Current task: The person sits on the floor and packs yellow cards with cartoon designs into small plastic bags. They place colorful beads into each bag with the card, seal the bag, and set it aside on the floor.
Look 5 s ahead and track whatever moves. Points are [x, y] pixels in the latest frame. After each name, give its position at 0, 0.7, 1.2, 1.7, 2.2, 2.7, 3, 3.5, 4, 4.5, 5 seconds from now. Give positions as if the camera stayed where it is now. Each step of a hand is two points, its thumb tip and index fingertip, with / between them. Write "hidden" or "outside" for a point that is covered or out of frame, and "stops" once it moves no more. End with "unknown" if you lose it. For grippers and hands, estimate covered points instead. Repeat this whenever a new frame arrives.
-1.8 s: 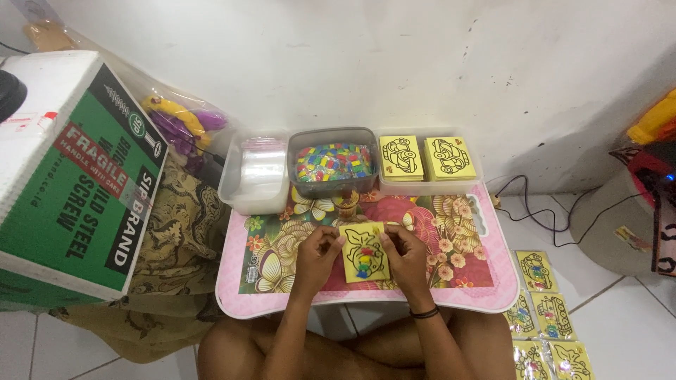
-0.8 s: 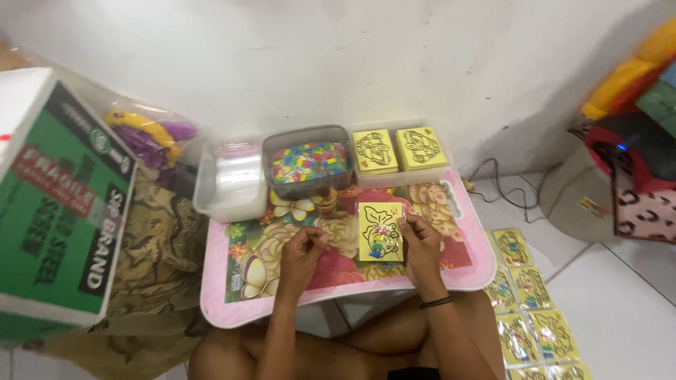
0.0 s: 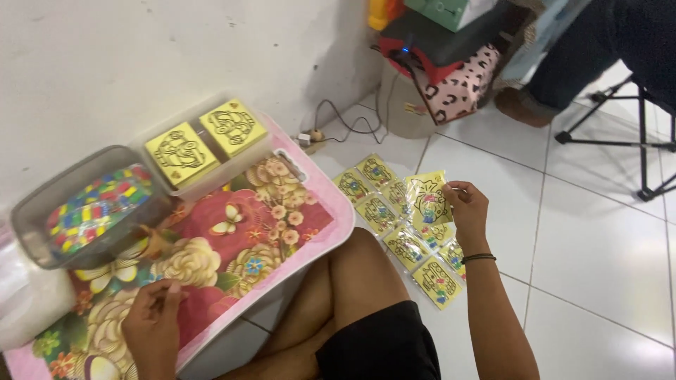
bagged yellow fish card with beads: [429, 198] [431, 227] [431, 226] [431, 227] [439, 235] stops
left hand: [175, 291]/[174, 285] [178, 291]/[175, 288] [181, 291]/[179, 289] [181, 289]/[178, 287] [181, 289]/[180, 287] [180, 292]/[180, 288] [185, 297]/[184, 289] [173, 298]/[180, 295] [42, 296]/[37, 287] [54, 309]/[26, 316] outside
right hand: [447, 189]/[447, 186] [414, 232]/[415, 233] [414, 235]/[414, 239] [413, 233]/[418, 231] [393, 250]/[399, 230] [394, 247]/[401, 234] [365, 193]/[371, 175] [201, 277]/[203, 243] [209, 281]/[207, 241] [205, 286]/[204, 247] [210, 286]/[205, 257]

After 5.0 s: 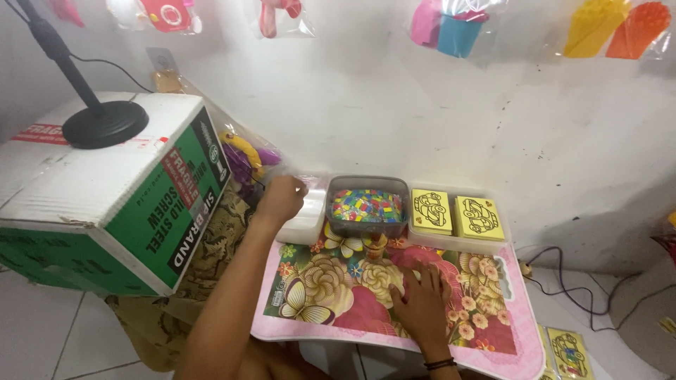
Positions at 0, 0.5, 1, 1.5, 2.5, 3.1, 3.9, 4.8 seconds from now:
small clear plastic bag: [307, 201] [398, 249] [390, 275] [397, 283] [392, 277] [393, 277] [393, 267] [390, 261]
left hand: [296, 196]/[303, 192] [382, 268]/[390, 259] [377, 273]/[374, 255] [385, 292]/[386, 263] [378, 277]/[378, 290] [378, 281]/[379, 281] [365, 271]/[367, 274] [363, 267]/[365, 270]
right hand: [392, 290]/[402, 269] [438, 275]/[425, 273] [429, 279]/[426, 274] [426, 278]/[424, 275] [424, 284]/[411, 275] [435, 276]/[418, 284] [480, 228]/[479, 220] [488, 213]/[487, 213]

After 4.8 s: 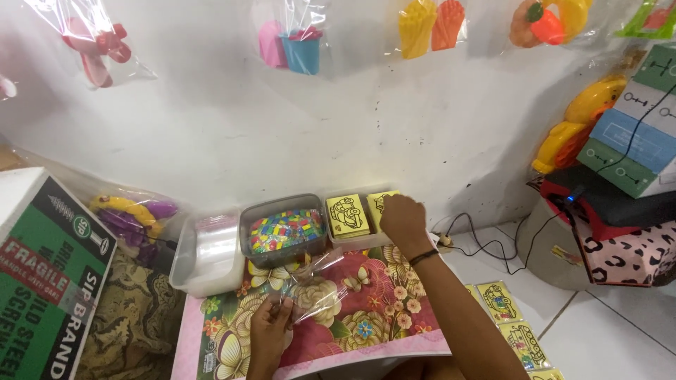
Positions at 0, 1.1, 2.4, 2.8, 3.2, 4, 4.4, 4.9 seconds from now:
small clear plastic bag: [315, 285] [310, 297] [308, 296] [313, 307] [317, 310] [326, 304] [322, 307] [321, 308]
yellow card with car drawing: [387, 208] [370, 268] [367, 279] [350, 290] [342, 300] [317, 307] [310, 311] [308, 312]
left hand: [288, 302]/[292, 304] [290, 308]/[293, 311] [295, 309]/[296, 307] [311, 321]/[306, 307] [309, 322]/[306, 311] [308, 320]/[303, 305] stops
right hand: [391, 210]/[390, 210] [391, 280]/[406, 259] [388, 288]/[393, 272] [373, 292]/[376, 270] [356, 298]/[358, 286] [355, 300]/[350, 292] [350, 308]/[345, 299] [370, 290]/[361, 294]

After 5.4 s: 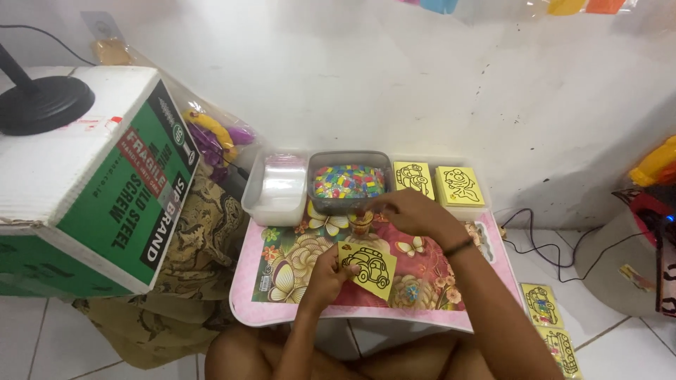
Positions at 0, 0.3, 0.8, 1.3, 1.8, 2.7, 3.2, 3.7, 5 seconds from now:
small clear plastic bag: [370, 268] [366, 265] [368, 263] [370, 262] [373, 251] [373, 246] [373, 257] [371, 256] [370, 250]
yellow card with car drawing: [367, 268] [364, 265] [366, 263] [367, 263] [363, 251] [360, 247] [365, 257] [363, 255] [361, 250]
thin wooden stick: hidden hidden [361, 212] [392, 201] [431, 232] [416, 245] hidden hidden hidden
left hand: [360, 266]/[358, 257] [360, 265]/[355, 256] [360, 262]/[357, 255] [362, 263]/[357, 255] [357, 253]/[352, 250] [354, 250]/[350, 245] [358, 255]/[354, 247] [360, 258]/[352, 245] [359, 251]/[351, 238]
right hand: [389, 213]/[371, 209] [370, 223]/[364, 212] [379, 214]/[367, 214] [398, 200]/[399, 198] [433, 237]/[433, 234] [421, 246]/[419, 246] [380, 267]/[379, 258] [389, 264]/[388, 256] [425, 249]/[374, 254]

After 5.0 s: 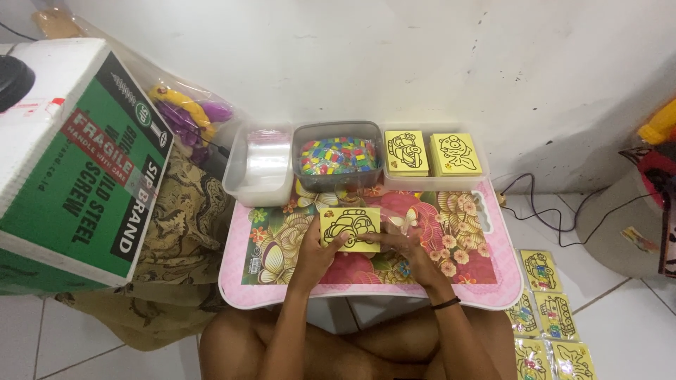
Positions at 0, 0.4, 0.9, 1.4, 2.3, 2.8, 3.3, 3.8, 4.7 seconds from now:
small clear plastic bag: [359, 229] [360, 229] [362, 228] [362, 227] [355, 227] [350, 224] [342, 217] [333, 216] [345, 213]
yellow card with car drawing: [350, 229] [352, 228] [354, 227] [352, 227] [348, 226] [346, 224] [334, 217] [329, 216] [335, 215]
small packet of colorful beads: hidden hidden hidden hidden hidden hidden hidden [304, 153] [403, 194]
left hand: [347, 231]/[340, 217] [346, 230]/[340, 215] [354, 243]/[341, 214] [348, 236]/[342, 214] [340, 233]/[335, 214] [339, 231]/[332, 208] [330, 227]/[318, 205] [325, 226]/[314, 207] [331, 228]/[321, 205]
right hand: [416, 226]/[365, 233] [377, 250]/[367, 240] [382, 248]/[364, 240] [384, 245]/[371, 240] [432, 197]/[419, 204] [329, 170]/[329, 170] [306, 161]/[314, 161] [284, 176]/[306, 178] [408, 195]/[411, 191]

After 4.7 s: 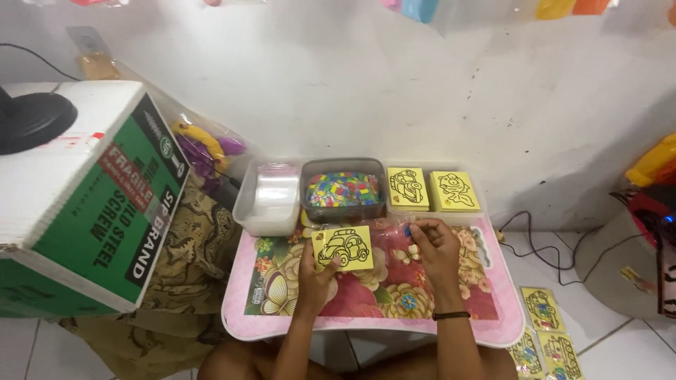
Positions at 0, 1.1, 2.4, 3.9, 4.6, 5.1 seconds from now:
small clear plastic bag: [352, 246] [359, 252] [366, 260] [374, 276] stops
yellow card with car drawing: [342, 248] [349, 254] [357, 259] [369, 277] stops
small packet of colorful beads: [408, 229] [412, 250] [402, 254] [370, 265] [365, 270] [367, 271]
left hand: [339, 260]/[328, 238] [344, 262]/[335, 246] [351, 267]/[346, 246] [362, 273]/[359, 283] stops
right hand: [413, 230]/[415, 226] [400, 245]/[408, 249] [387, 255]/[397, 247] [384, 264]/[386, 264] [380, 267]/[383, 264] [375, 271]/[382, 264]

